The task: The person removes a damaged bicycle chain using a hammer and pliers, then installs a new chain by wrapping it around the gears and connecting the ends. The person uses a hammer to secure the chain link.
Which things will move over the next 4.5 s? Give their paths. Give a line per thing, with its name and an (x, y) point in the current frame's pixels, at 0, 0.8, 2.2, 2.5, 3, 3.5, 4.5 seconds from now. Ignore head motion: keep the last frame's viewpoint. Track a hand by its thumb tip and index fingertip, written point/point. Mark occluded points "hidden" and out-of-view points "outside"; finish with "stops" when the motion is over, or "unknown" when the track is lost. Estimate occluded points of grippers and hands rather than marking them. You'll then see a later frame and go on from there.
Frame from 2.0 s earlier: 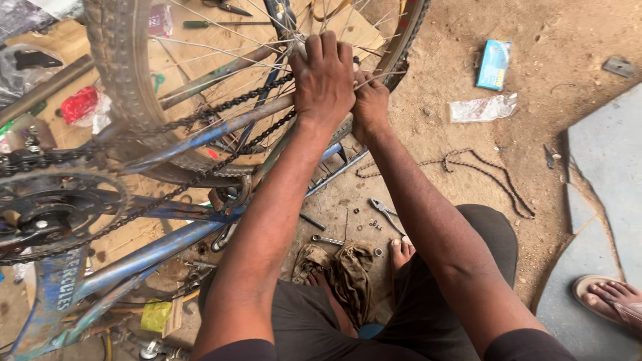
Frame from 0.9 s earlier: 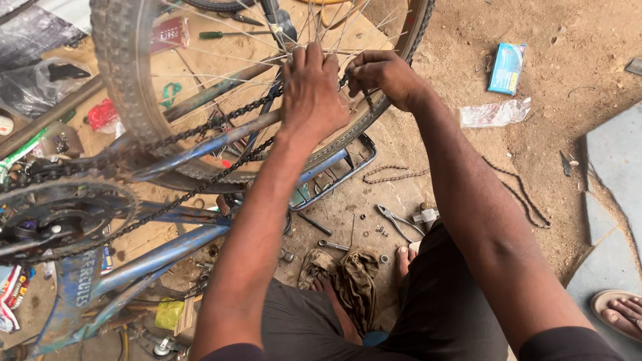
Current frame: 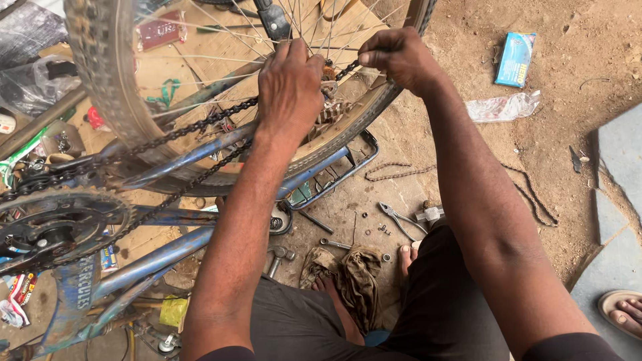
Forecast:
right hand: (360, 59)/(362, 59) (369, 45)/(372, 46) (338, 47)/(333, 34) (339, 47)/(334, 35) (345, 46)/(340, 34) (347, 45)/(342, 33) (338, 48)/(334, 33)

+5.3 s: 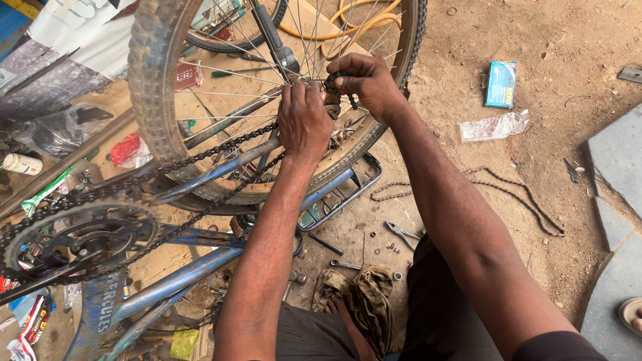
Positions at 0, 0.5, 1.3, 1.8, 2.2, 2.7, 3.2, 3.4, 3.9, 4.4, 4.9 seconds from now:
black bicycle chain: (229, 145) (225, 147) (237, 139) (232, 134) (223, 147) (211, 157) (207, 151) (206, 151) (202, 156) (195, 156) (189, 166)
left hand: (319, 93)/(312, 81) (315, 103)/(318, 85) (319, 99)/(325, 92) (326, 96)/(318, 86) (309, 89)/(309, 80) (296, 104)/(295, 95) (295, 91)/(291, 85) (299, 91)/(297, 87) (293, 92)/(275, 77) (296, 89)/(281, 70) (283, 107)/(279, 103)
right hand: (337, 80)/(331, 69) (337, 79)/(330, 69) (334, 80)/(327, 71) (333, 80)/(327, 69) (327, 76)/(324, 67) (322, 71)/(315, 58) (399, 24)/(402, 8) (392, 17)/(392, 3) (300, 90)/(289, 81) (285, 106)/(278, 97) (289, 101)/(282, 97)

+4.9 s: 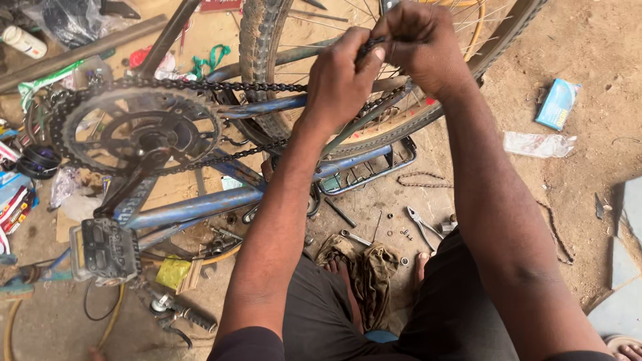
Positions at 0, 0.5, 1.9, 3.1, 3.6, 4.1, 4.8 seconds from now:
black bicycle chain: (256, 86) (264, 83) (274, 76) (276, 82) (260, 75) (258, 81) (267, 78)
left hand: (379, 51)/(372, 47) (392, 59)/(380, 55) (410, 41)/(398, 39) (382, 57)/(394, 45) (366, 40)/(369, 23) (365, 50)/(361, 43) (380, 61)/(383, 21)
right hand: (386, 47)/(383, 39) (387, 49)/(375, 33) (436, 37)/(435, 25) outside outside (399, 6)/outside (405, 9)/(403, 23)

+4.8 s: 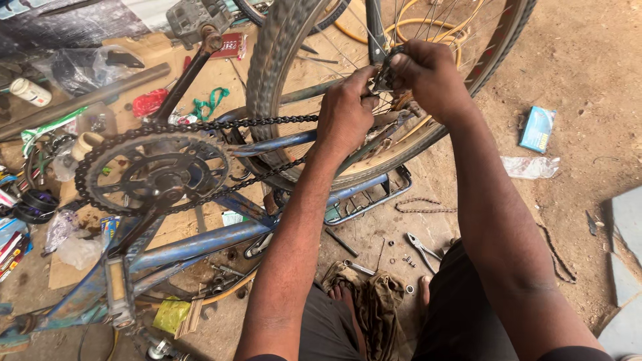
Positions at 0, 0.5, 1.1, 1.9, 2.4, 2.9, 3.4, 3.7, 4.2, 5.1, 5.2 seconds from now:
left hand: (374, 101)/(374, 67) (377, 99)/(379, 70) (384, 100)/(381, 82) (386, 88)/(376, 87) (388, 93)/(387, 84) (386, 95)/(386, 86) (378, 98)/(380, 86) (376, 96)/(382, 82) (367, 81)/(383, 54) (371, 95)/(380, 64) (370, 95)/(381, 64)
right hand: (393, 57)/(392, 68) (402, 55)/(398, 67) (384, 70)/(388, 65) (368, 69)/(372, 58) (422, 79)/(410, 62) (396, 97)/(396, 82) (398, 92)/(397, 78) (399, 90)/(397, 80) (387, 103)/(383, 90) (389, 100)/(389, 86) (389, 101)/(389, 86)

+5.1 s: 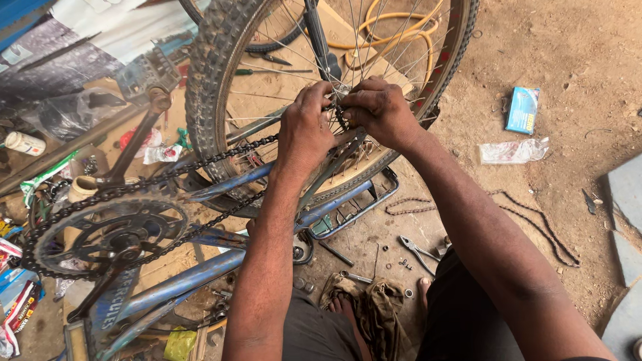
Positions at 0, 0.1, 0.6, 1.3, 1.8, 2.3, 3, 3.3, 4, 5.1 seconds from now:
left hand: (327, 115)/(330, 85) (326, 115)/(330, 84) (326, 115)/(333, 89) (329, 109)/(337, 84) (328, 111)/(334, 93) (330, 107)/(337, 83) (329, 109)/(338, 87) (331, 111)/(339, 86) (335, 117)/(339, 102) (343, 116)/(337, 109)
right hand: (347, 117)/(344, 103) (346, 118)/(344, 104) (344, 118)/(342, 106) (345, 115)/(355, 109) (344, 114)/(354, 109) (349, 111)/(353, 104) (348, 108)/(357, 105) (346, 110)/(358, 106) (348, 113)/(354, 105) (348, 115)/(347, 100)

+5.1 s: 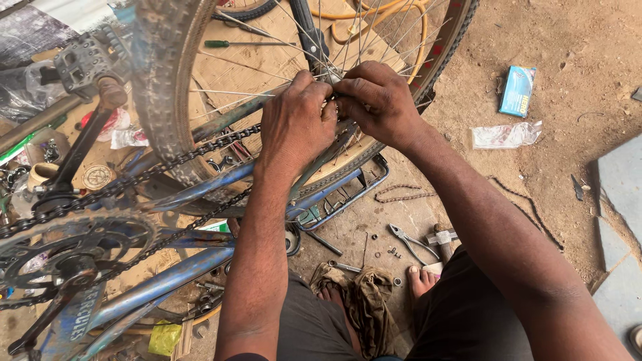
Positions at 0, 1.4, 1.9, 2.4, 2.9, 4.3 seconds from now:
black bicycle chain: (216, 144) (360, 155) (359, 166) (349, 168) (413, 146) (443, 181)
bicycle crankset with pedals: (65, 259) (59, 255) (60, 258) (53, 269) outside (47, 302)
right hand: (338, 104)/(337, 86) (418, 57)/(416, 57) (391, 92)/(390, 92) (378, 143)/(381, 133) (523, 128)/(525, 111) (467, 178)/(455, 160)

